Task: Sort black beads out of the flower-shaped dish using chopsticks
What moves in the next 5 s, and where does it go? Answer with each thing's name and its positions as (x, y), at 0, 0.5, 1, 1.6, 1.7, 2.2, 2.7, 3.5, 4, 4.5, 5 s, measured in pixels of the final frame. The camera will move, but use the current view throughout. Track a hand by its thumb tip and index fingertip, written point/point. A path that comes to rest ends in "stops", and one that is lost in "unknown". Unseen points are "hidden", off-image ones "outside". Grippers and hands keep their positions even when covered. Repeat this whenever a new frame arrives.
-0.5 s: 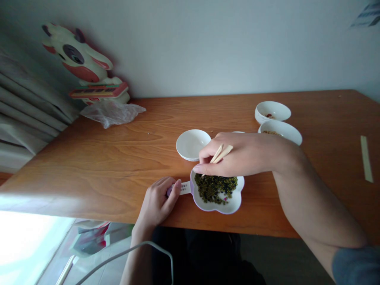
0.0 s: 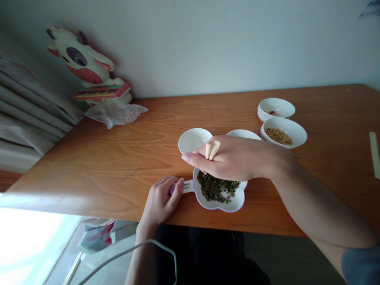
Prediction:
right hand: (186, 158)/(217, 173) (180, 152)/(222, 170) (181, 153)/(227, 171) (182, 149)/(212, 169) (181, 149)/(212, 168) (181, 147)/(212, 170) (181, 147)/(211, 172) (180, 142)/(213, 165) (187, 153)/(213, 166) (190, 155)/(210, 168) (192, 153)/(211, 166)

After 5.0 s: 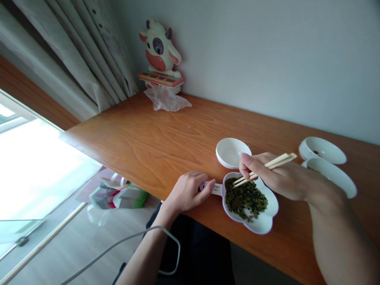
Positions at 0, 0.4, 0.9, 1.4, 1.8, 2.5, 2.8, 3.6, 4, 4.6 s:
pair of wooden chopsticks: (264, 170) (264, 170) (275, 167) outside outside outside outside outside outside outside
small black bead: hidden hidden hidden (292, 168) (309, 172) (319, 167) (316, 165) (308, 165) stops
right hand: (243, 162)/(251, 181) (243, 162)/(251, 180) (257, 153)/(261, 177) outside/(348, 161) outside/(355, 167) outside/(344, 160) outside/(344, 160) outside/(346, 162) outside/(342, 161) (365, 120)/(335, 160)

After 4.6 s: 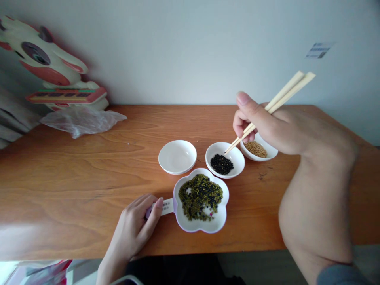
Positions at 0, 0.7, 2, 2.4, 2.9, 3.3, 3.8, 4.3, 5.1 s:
pair of wooden chopsticks: (264, 114) (235, 127) hidden (228, 142) (204, 161) (195, 167) (195, 169) (199, 167) (199, 165)
right hand: (238, 97)/(244, 137) (219, 111)/(229, 142) unknown

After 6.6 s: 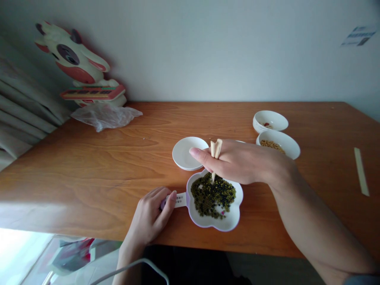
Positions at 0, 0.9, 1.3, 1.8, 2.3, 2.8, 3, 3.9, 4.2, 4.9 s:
pair of wooden chopsticks: (215, 160) (234, 151) (232, 157) (230, 161) (230, 159) (230, 160) (231, 159) (229, 161) stops
right hand: (192, 153)/(225, 173) (205, 143)/(230, 166) (205, 152)/(230, 172) (203, 158)/(228, 174) (205, 156)/(227, 173) (207, 155)/(226, 171) (207, 154)/(226, 171) (205, 158)/(225, 172) (204, 159)/(224, 173) (206, 158)/(227, 173)

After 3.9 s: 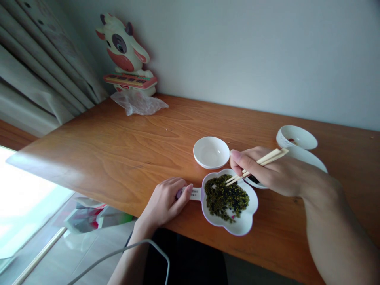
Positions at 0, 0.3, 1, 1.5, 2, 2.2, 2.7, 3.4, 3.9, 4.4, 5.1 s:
pair of wooden chopsticks: (255, 167) (253, 167) (257, 168) (255, 168) (253, 168) (280, 162) (329, 149) (258, 167) (252, 168) stops
right hand: (233, 159)/(247, 178) (230, 160)/(245, 178) (233, 160)/(250, 179) (232, 160)/(247, 179) (232, 158)/(246, 178) (252, 149)/(260, 173) (320, 123)/(302, 153) (232, 159)/(247, 178) (228, 161)/(244, 177) stops

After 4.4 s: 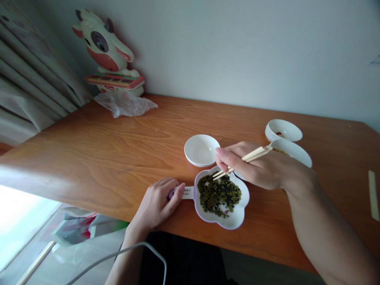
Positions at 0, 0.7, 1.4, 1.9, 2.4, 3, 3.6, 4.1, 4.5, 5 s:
pair of wooden chopsticks: (241, 162) (241, 162) (237, 165) (238, 165) (237, 166) (241, 165) (242, 166) (242, 168) stops
right hand: (218, 157)/(233, 174) (217, 156)/(233, 174) (213, 160)/(229, 175) (213, 158)/(230, 175) (212, 162)/(229, 178) (216, 160)/(232, 176) (218, 164)/(232, 177) (215, 166)/(229, 179) (215, 172)/(232, 181) (217, 167)/(232, 182)

